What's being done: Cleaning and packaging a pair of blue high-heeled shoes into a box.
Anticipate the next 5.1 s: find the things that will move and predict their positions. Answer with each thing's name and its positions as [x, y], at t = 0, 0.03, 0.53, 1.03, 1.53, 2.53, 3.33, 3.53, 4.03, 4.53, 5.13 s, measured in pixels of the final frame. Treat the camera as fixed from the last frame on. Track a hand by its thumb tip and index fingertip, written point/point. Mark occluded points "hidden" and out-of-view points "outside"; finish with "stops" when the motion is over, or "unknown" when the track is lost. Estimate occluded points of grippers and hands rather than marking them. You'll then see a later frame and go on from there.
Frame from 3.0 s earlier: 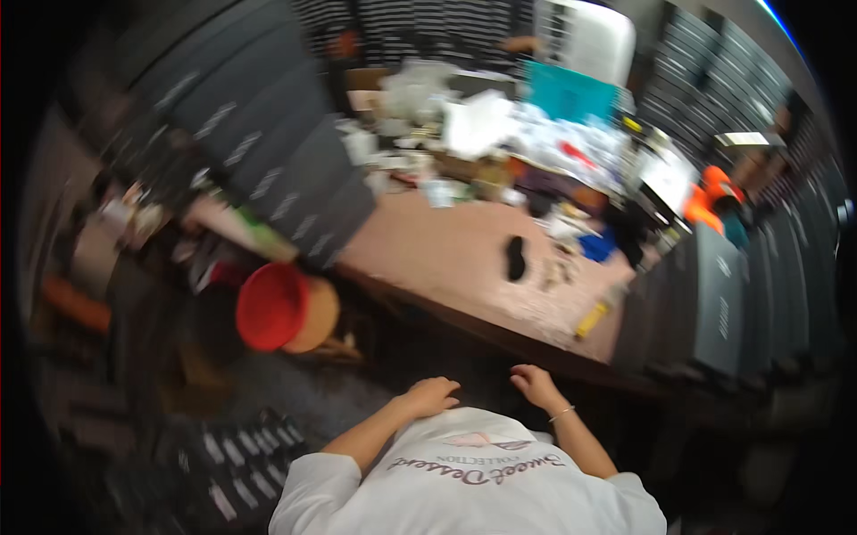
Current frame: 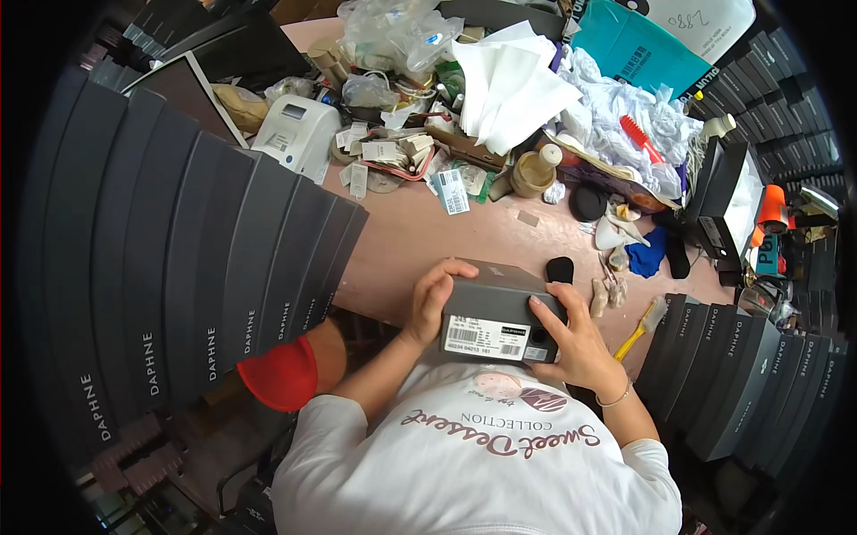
gray shoebox base: [495, 329] [495, 326] [496, 327] [496, 324] [499, 324] [498, 320] [480, 362] [487, 278] [513, 276] stops
gray shoebox lid: [501, 284] [499, 281] [497, 271] [499, 275] [499, 273] [503, 268] [493, 277] [487, 262] [472, 262] [394, 271] [394, 271]
barcode label with blue backing: [453, 191] [453, 191] [454, 196] [451, 221] [449, 212] [403, 143] [396, 152] stops
crumpled white tissue paper: hidden hidden hidden hidden hidden hidden hidden hidden [504, 283] [494, 265] [395, 243]
blue high-heeled shoe: hidden hidden hidden hidden hidden hidden hidden hidden [526, 287] [513, 292] [502, 331]
left hand: [443, 275]/[466, 272] [441, 266]/[465, 266] [448, 206]/[441, 189] [444, 211]/[437, 201] [436, 205]/[432, 205] [403, 160]/[402, 156] [438, 265]/[461, 251] [444, 269]/[444, 261] [387, 256]/[382, 229] [482, 300]/[498, 283] [469, 259]/[479, 243]
right hand: [533, 365]/[530, 304] [532, 362]/[530, 299] [527, 362]/[531, 299] [522, 360]/[532, 296] [524, 359]/[534, 294] [523, 353]/[533, 289] [520, 386]/[521, 347] [513, 350]/[527, 312] [442, 336]/[450, 319] [520, 278]/[524, 254] [516, 316]/[494, 304]

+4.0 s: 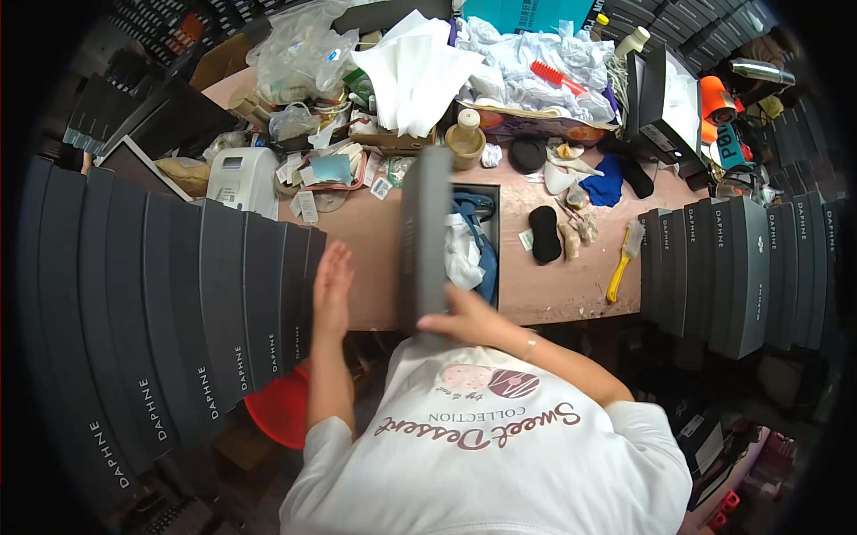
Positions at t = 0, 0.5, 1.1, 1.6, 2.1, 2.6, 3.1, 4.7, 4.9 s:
gray shoebox lid: [427, 243] [353, 277] stops
crumpled white tissue paper: [462, 251] [453, 241] [349, 249] stops
blue high-heeled shoe: [485, 247] [482, 261] [471, 295] [442, 274] [462, 262] [526, 254] [503, 239] [396, 249] [408, 288]
black sponge: [545, 234] [545, 234] [545, 234] [545, 234] [545, 234] [545, 234] [545, 234] [410, 249] [422, 258]
left hand: [346, 264]/[337, 242] [455, 279]/[465, 257] [416, 238]/[424, 221] [445, 275]/[456, 252] [454, 265]/[462, 242] [497, 239]/[529, 256] [481, 240]/[503, 233] [402, 261]/[416, 243] [393, 235]/[418, 238]
right hand: [419, 320]/[424, 304] [485, 246]/[482, 222] [486, 279]/[461, 275] [448, 245]/[479, 184] [452, 225]/[473, 182] [609, 267]/[617, 267] [558, 264]/[548, 247] [439, 277]/[412, 255] [438, 299]/[427, 285]

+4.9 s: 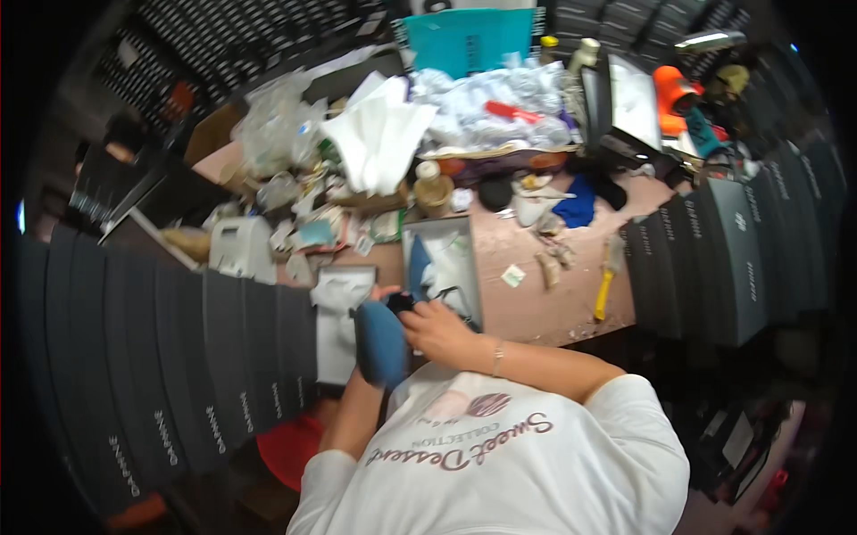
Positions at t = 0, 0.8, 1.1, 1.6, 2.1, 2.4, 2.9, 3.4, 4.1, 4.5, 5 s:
blue high-heeled shoe: [384, 334] [388, 303] [334, 310] [367, 273] stops
blue high-heeled shoe: [422, 270] [422, 270] [422, 270] [422, 270] [431, 301] [407, 300] [409, 290] [382, 272] [418, 324] [457, 323] [474, 305]
black sponge: [402, 306] [416, 311] [488, 356] [452, 330] [484, 300] [412, 319] [466, 375] [457, 330] [518, 267] [452, 259] [474, 236]
left hand: [372, 288]/[396, 289] [403, 287]/[412, 286] [341, 302]/[368, 306] [404, 322]/[406, 315] [407, 290]/[441, 308] [383, 312]/[407, 300] [386, 289]/[407, 286] [361, 272]/[390, 273] [427, 327]/[459, 354] [482, 339]/[483, 365] [479, 297]/[500, 315]
right hand: [416, 342]/[406, 331] [442, 325]/[427, 308] [471, 344]/[455, 333] [449, 328]/[445, 311] [476, 302]/[482, 252] [414, 336]/[410, 329] [451, 369]/[447, 366] [463, 331]/[459, 323] [519, 264]/[526, 250] [474, 275]/[465, 260] [488, 235]/[475, 223]

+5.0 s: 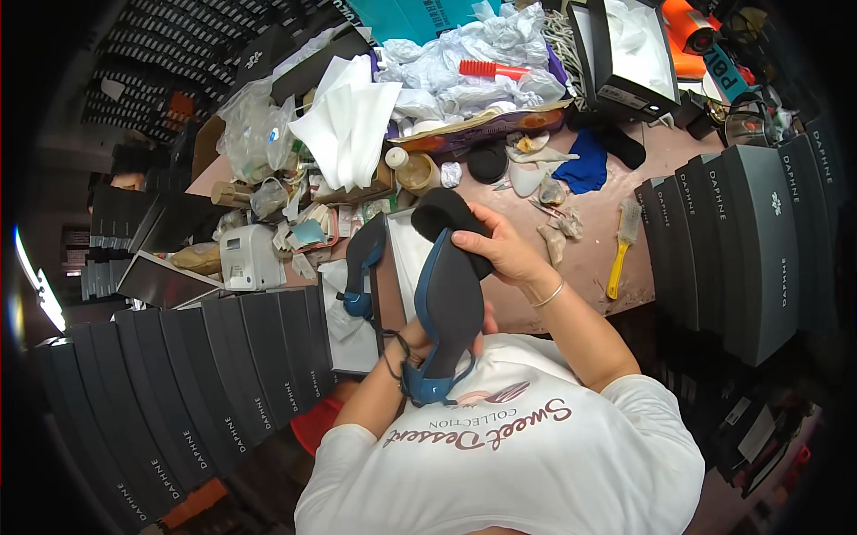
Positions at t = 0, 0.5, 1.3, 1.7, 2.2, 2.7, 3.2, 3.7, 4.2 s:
blue high-heeled shoe: [446, 310] [440, 307] [431, 330] [394, 317] [412, 325] [383, 324] [396, 326] [383, 315] [358, 301]
black sponge: [453, 225] [496, 254] stops
yellow brush: [621, 247] [621, 247] [556, 237] [436, 274] [376, 284] [402, 338] [380, 304] [419, 360] [488, 304]
left hand: [457, 296]/[484, 312] [420, 256]/[459, 261] [404, 286]/[458, 292] [344, 284]/[392, 276] [364, 287]/[396, 275] [340, 293]/[378, 278] [342, 292]/[383, 274] [329, 293]/[367, 275] [290, 285]/[312, 266]
right hand: [455, 232]/[445, 217] [520, 237]/[536, 216] [542, 261]/[538, 237] [453, 307]/[444, 275] [392, 299]/[381, 267] [422, 346]/[411, 319] [417, 328]/[395, 298] [442, 375]/[425, 356] [504, 325]/[493, 303]

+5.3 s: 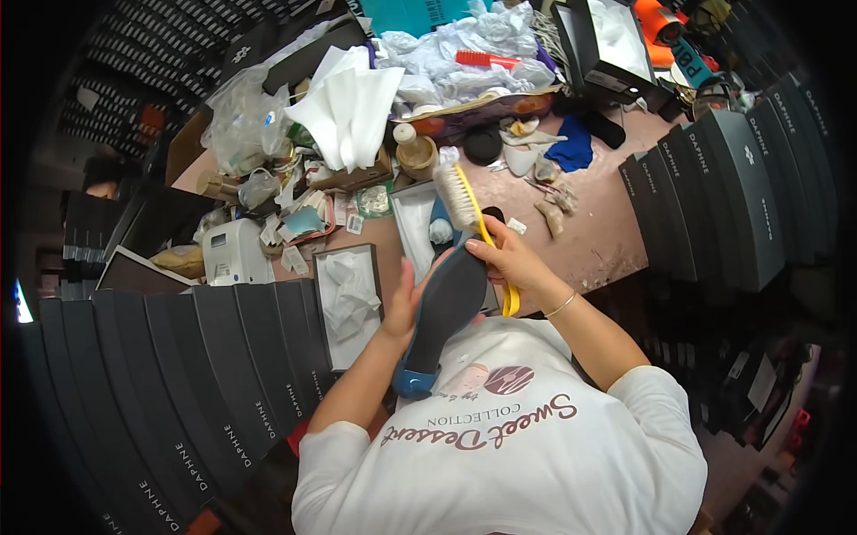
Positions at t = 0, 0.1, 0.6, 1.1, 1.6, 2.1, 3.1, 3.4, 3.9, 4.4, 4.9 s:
blue high-heeled shoe: [442, 312] [455, 305] [471, 313] [442, 320] [447, 304] [430, 289] [426, 300] [430, 303] [413, 328] [403, 333] [383, 327]
black sponge: [494, 221] [494, 221] [494, 221] [494, 221] [494, 221] [490, 225] [433, 220] [428, 217] [403, 260] [376, 340] [387, 364]
yellow brush: [479, 230] [494, 224] [494, 302] [469, 280] [526, 225] [606, 210] stops
left hand: [405, 258]/[462, 258] [443, 246]/[492, 254] [467, 253]/[506, 265] [429, 266]/[467, 263] [419, 256]/[460, 250] [402, 241]/[442, 231] [405, 244]/[434, 237] [391, 260]/[425, 243] [372, 285]/[406, 266] [367, 304]/[379, 289] [351, 300]/[394, 287]
right hand: [469, 243]/[462, 224] [491, 240]/[495, 204] [554, 300]/[545, 275] [495, 315]/[497, 279] [536, 260]/[541, 229] [491, 238]/[489, 220] [421, 235]/[425, 229] [422, 251]/[426, 245] [404, 291]/[405, 282] [401, 357]/[388, 357] [404, 371]/[394, 373]

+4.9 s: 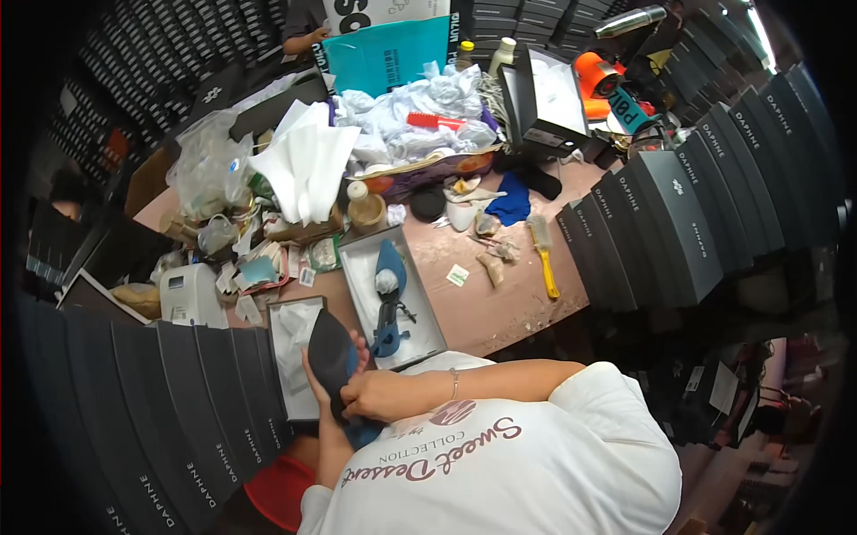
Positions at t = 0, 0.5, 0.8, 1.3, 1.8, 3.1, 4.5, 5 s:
blue high-heeled shoe: [337, 374] [286, 338] [285, 327] [309, 326] [357, 334] [311, 322] stops
blue high-heeled shoe: [388, 294] [388, 294] [388, 294] [388, 294] [388, 294] [389, 292] [397, 319] [395, 324]
black sponge: [345, 405] [356, 346] [389, 340] [375, 354] [340, 296] [447, 298] [439, 234] [388, 244]
left hand: [308, 346]/[348, 334] [272, 328]/[303, 317] [271, 323]/[307, 309] [282, 341]/[340, 320] [376, 353]/[388, 346] [403, 321]/[383, 289] [412, 372]/[414, 349] [408, 364]/[410, 347]
right hand: [362, 413]/[353, 415] [379, 365]/[358, 357] [401, 359]/[378, 351] [399, 362]/[372, 358] [351, 322]/[345, 313] [447, 286]/[443, 280] [431, 228]/[431, 224] [388, 270]/[389, 259]

